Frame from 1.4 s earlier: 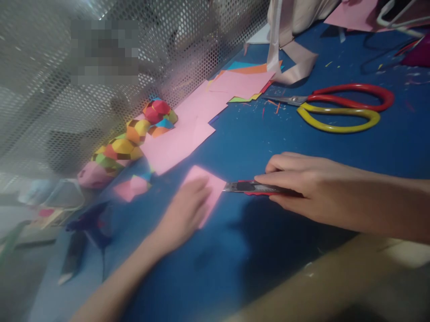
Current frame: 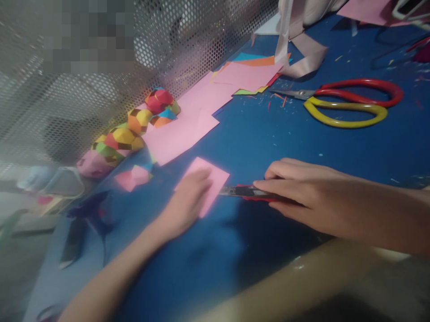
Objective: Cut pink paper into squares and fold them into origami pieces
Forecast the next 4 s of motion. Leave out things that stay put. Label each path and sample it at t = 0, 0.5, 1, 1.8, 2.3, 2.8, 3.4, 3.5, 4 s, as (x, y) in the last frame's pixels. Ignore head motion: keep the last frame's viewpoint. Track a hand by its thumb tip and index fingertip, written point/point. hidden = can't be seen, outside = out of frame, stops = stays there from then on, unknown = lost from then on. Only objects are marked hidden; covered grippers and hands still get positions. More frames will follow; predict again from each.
red and black utility knife: (257, 192) (254, 198) (251, 203) (246, 210) (243, 214) (241, 226) (253, 134) (243, 135) (267, 135)
left hand: (206, 195)/(215, 184) (206, 195)/(216, 184) (207, 196)/(215, 184) (207, 195)/(216, 184) (207, 196)/(217, 184) (207, 195)/(216, 184) (213, 200)/(200, 171) (212, 200)/(199, 171) (193, 193)/(190, 167)
right hand: (272, 199)/(268, 204) (271, 205)/(267, 212) (267, 212)/(259, 214) (263, 215)/(249, 214) (262, 221)/(250, 222) (266, 225)/(252, 228) (250, 141)/(244, 135) (240, 148)/(234, 142) (213, 179)/(197, 171)

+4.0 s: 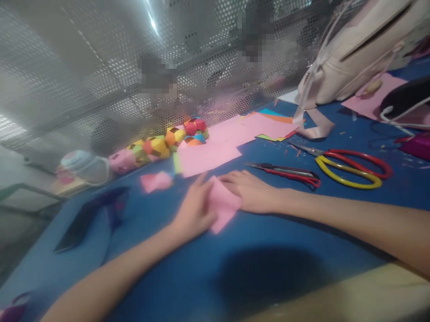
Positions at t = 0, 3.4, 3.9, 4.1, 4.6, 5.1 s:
small pink paper squares: (222, 204) (210, 210) (210, 210) (210, 210) (202, 196) (187, 180)
pink rectangular paper sheet: (209, 157) hidden (222, 161) (238, 164) (275, 143) hidden
right hand: (229, 199)/(216, 188) (264, 158)/(259, 153) (248, 142)/(250, 140) (256, 146)/(254, 138) (282, 127)/(284, 121) unknown

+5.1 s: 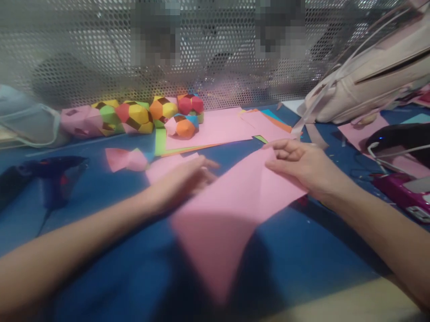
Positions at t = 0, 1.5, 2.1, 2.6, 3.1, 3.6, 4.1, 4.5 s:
small pink paper squares: (169, 170) (178, 173) stops
left hand: (211, 162)/(218, 171) (207, 188)/(208, 166) (200, 194)/(212, 168) (197, 185)/(203, 190) (192, 215)/(192, 228) (187, 212)/(190, 223) (197, 226)/(207, 228) (215, 248)/(211, 247)

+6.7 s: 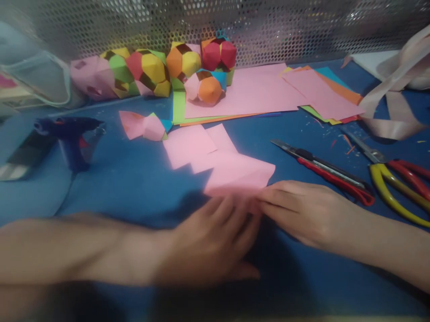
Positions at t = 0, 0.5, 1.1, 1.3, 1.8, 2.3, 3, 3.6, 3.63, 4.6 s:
pink rectangular paper sheet: (239, 178) (233, 177) (233, 183) (233, 182) (235, 181) (232, 182) (234, 183) (240, 128) (240, 132) (236, 170)
left hand: (264, 279)/(257, 219) (265, 289)/(250, 220) (264, 294)/(249, 223) (264, 289)/(249, 220) (264, 286)/(254, 216) (262, 284)/(254, 219) (266, 284)/(249, 223) (262, 276)/(255, 232) (261, 277)/(256, 236) (255, 240)/(253, 215)

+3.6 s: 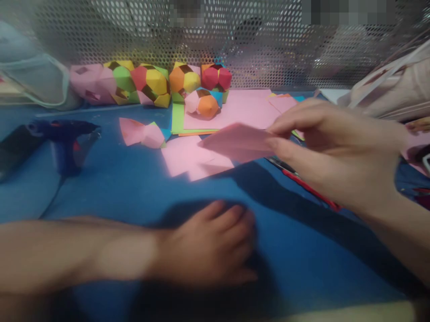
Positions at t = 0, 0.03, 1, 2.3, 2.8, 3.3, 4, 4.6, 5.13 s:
red and black utility knife: (306, 185) (306, 185) (306, 185) (311, 166) (317, 170) (312, 172) (312, 173) (311, 174) (327, 174)
pink rectangular paper sheet: (239, 142) (239, 146) (231, 179) (235, 179) (236, 180) (237, 178) (234, 179) (232, 178) (236, 179)
left hand: (256, 278)/(249, 237) (255, 279)/(250, 241) (249, 245)/(247, 221) (231, 187)/(243, 153) (230, 189)/(240, 149) (230, 189)/(238, 154) (231, 188)/(233, 156) (231, 187)/(231, 154) (231, 188)/(237, 150)
right hand: (262, 148)/(255, 151) (262, 157)/(254, 160) (265, 218)/(253, 204) (296, 173)/(290, 170) (296, 175)/(284, 174) (291, 177)/(282, 175) (293, 177)/(281, 176) (289, 179)/(276, 177) (301, 178)/(282, 176)

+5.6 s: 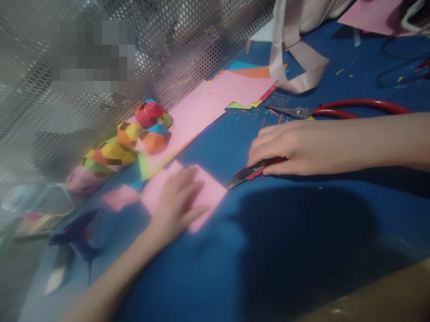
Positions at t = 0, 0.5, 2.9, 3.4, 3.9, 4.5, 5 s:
red and black utility knife: (253, 172) (254, 174) (248, 206) hidden hidden (232, 228) hidden
left hand: (205, 208)/(203, 183) (203, 208)/(213, 190) stops
right hand: (259, 170)/(250, 176) (264, 173)/(257, 181) (271, 212)/(280, 225) unknown

